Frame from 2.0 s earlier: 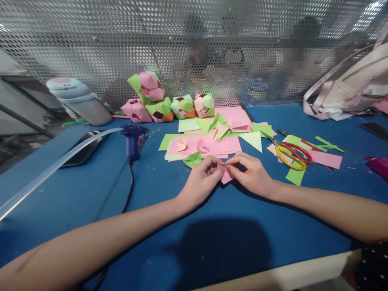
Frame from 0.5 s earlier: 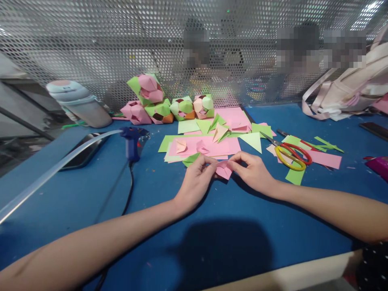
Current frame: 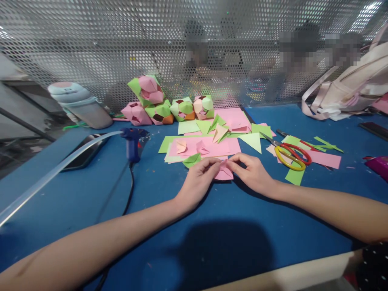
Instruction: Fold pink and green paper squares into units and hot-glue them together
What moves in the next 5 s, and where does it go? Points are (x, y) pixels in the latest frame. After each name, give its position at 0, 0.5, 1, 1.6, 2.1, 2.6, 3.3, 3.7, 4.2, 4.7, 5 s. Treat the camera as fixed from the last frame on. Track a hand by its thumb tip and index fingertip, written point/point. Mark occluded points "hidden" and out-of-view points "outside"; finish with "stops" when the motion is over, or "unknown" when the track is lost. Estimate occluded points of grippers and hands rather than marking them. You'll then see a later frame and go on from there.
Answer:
folded pink paper unit: (224, 171) (225, 175) (225, 176) (225, 178) (227, 180) (227, 180) (223, 173) stops
left hand: (221, 163)/(224, 166) (223, 164)/(226, 172) (225, 165)/(228, 170) (224, 167)/(225, 173) (227, 170)/(227, 175) (227, 172)/(225, 176) (223, 167)/(219, 170) (223, 167)/(226, 169) (224, 166)/(226, 166) (219, 162)/(224, 164) (223, 165)/(222, 167)
right hand: (229, 164)/(227, 166) (230, 165)/(229, 169) (229, 166)/(228, 170) (228, 166)/(228, 171) (229, 167)/(229, 173) (228, 168)/(227, 172) (226, 168)/(229, 173) (226, 169)/(227, 174) (226, 167)/(226, 173) (227, 166)/(227, 171) (227, 166)/(225, 169)

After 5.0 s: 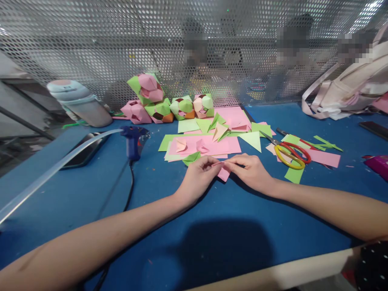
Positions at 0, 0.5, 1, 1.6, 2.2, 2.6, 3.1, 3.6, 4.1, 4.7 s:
folded pink paper unit: (224, 172) (220, 167) (220, 169) (229, 190) (220, 179) (218, 166) (217, 165) (211, 163) (212, 162) (213, 161)
folded green paper unit: (192, 158) (192, 158) (192, 158) (192, 158) (207, 150) (234, 150) (231, 154) (220, 168) (222, 165) (223, 162)
left hand: (223, 163)/(222, 166) (220, 167)/(218, 162) (220, 171)/(223, 167) (226, 189)/(232, 189) (218, 178)/(224, 175) (219, 166)/(219, 160) (218, 159)/(217, 161) (222, 163)/(217, 164) (221, 160)/(220, 162) (220, 162)/(222, 161)
right hand: (227, 164)/(225, 167) (227, 172)/(229, 172) (228, 173)/(230, 174) (207, 152)/(201, 152) (206, 147)/(209, 149) (231, 148)/(233, 149) (229, 150)/(231, 152) (223, 161)/(224, 162) (224, 158)/(226, 160) (226, 156)/(229, 157)

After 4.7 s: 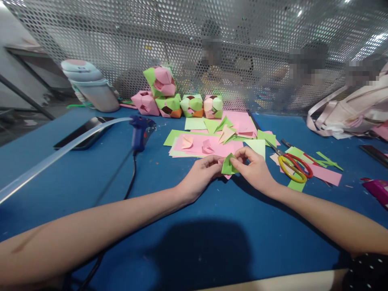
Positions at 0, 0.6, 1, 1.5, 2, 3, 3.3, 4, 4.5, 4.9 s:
folded pink paper unit: (221, 163) (228, 176) (221, 165) (227, 168) (222, 167) (227, 172) (227, 171) (229, 171) (227, 171) (224, 171)
folded green paper unit: (229, 166) (229, 165) (241, 152) (230, 157) (227, 159) (222, 164) (222, 164) (222, 164) (220, 163) (219, 161)
left hand: (227, 166)/(229, 165) (226, 161)/(226, 160) (222, 159)/(221, 160) (225, 163)/(218, 165) (223, 160)/(213, 161) (229, 166)/(224, 170) (229, 165)/(224, 170) (228, 168)/(233, 169) (228, 165)/(231, 167) (225, 164)/(222, 161)
right hand: (233, 160)/(235, 161) (231, 161)/(237, 164) (243, 149)/(246, 152) (230, 160)/(233, 161) (229, 163)/(230, 162) (231, 164)/(230, 167) (231, 163)/(232, 167) (231, 162)/(233, 169) (231, 163)/(233, 167) (227, 170)/(230, 171)

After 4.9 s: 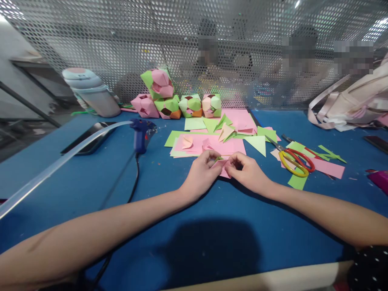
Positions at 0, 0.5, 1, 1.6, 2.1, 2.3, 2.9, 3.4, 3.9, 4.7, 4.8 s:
folded pink paper unit: (224, 169) (225, 172) (223, 172) (224, 173) (225, 172) (228, 163) (231, 162) (232, 163) (233, 164) (230, 169) (230, 170)
folded green paper unit: (219, 159) (226, 160) (226, 160) (228, 162) (228, 160) (232, 153) (227, 161) (227, 162) (228, 164) (230, 159) (229, 161)
left hand: (225, 162)/(222, 159) (224, 167)/(226, 163) (223, 166)/(221, 168) (223, 167)/(226, 168) (224, 166)/(225, 165) (225, 162)/(226, 158) (228, 160)/(231, 159) (229, 163)/(235, 167) (227, 165)/(233, 171) (230, 168)/(231, 165) (230, 168)/(232, 166)
right hand: (227, 168)/(230, 169) (227, 166)/(230, 169) (227, 167)/(233, 173) (227, 167)/(235, 174) (228, 165)/(233, 171) (230, 159)/(236, 166) (229, 157)/(230, 162) (229, 160)/(230, 163) (230, 160)/(233, 163) (230, 168)/(230, 163) (231, 169)/(228, 163)

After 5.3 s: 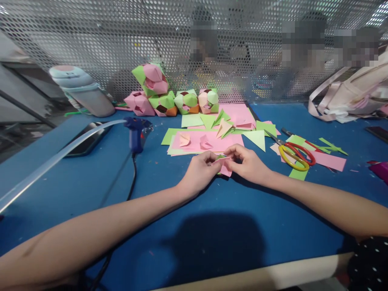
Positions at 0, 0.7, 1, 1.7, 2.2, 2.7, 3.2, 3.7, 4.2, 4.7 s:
folded pink paper unit: (225, 167) (219, 161) (223, 166) (222, 166) (222, 169) (222, 167) (221, 166) (220, 165) (217, 159) (219, 164)
folded green paper unit: (221, 157) (219, 169) (222, 155) (217, 156) (229, 172) (229, 169) (218, 156) (216, 155) (216, 169) (223, 170)
left hand: (225, 162)/(219, 165) (217, 162)/(211, 160) (223, 163)/(223, 160) (224, 159)/(218, 162) (225, 163)/(219, 165) (225, 163)/(218, 165) (224, 160)/(226, 160) (222, 160)/(218, 161) (219, 159)/(216, 156) (222, 162)/(215, 159)
right hand: (227, 163)/(225, 156) (224, 159)/(228, 163) (226, 159)/(231, 164) (226, 156)/(229, 161) (225, 159)/(223, 163) (226, 156)/(225, 157) (226, 158)/(229, 163) stops

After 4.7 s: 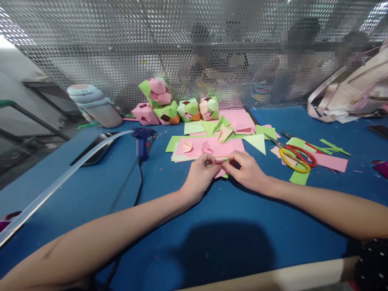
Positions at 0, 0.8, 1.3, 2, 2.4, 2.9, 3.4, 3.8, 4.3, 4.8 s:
folded pink paper unit: (220, 168) (223, 171) (222, 167) (245, 199) (216, 201) (160, 177) (193, 154) (199, 158) stops
folded green paper unit: (224, 175) (227, 176) (227, 174) (241, 217) (213, 216) (163, 187) (197, 161) (205, 163) stops
blue hot glue gun: (142, 139) (142, 139) (142, 139) (142, 137) (143, 135) (186, 133) (226, 149) (225, 157) (225, 160) (225, 161)
left hand: (224, 166)/(217, 164) (225, 167)/(227, 172) (223, 159)/(223, 164) (232, 196)/(244, 190) (205, 196)/(217, 191) (158, 175)/(159, 175) (194, 152)/(189, 152) (200, 157)/(195, 156) (199, 160)/(196, 158) (199, 161)/(196, 159)
right hand: (225, 164)/(230, 168) (227, 161)/(227, 169) (228, 161)/(233, 168) (133, 150)/(148, 141) (136, 143)/(149, 139) (177, 142)/(179, 148) (223, 161)/(228, 165) (224, 166)/(227, 164) (226, 169)/(228, 167) (227, 171)/(229, 169)

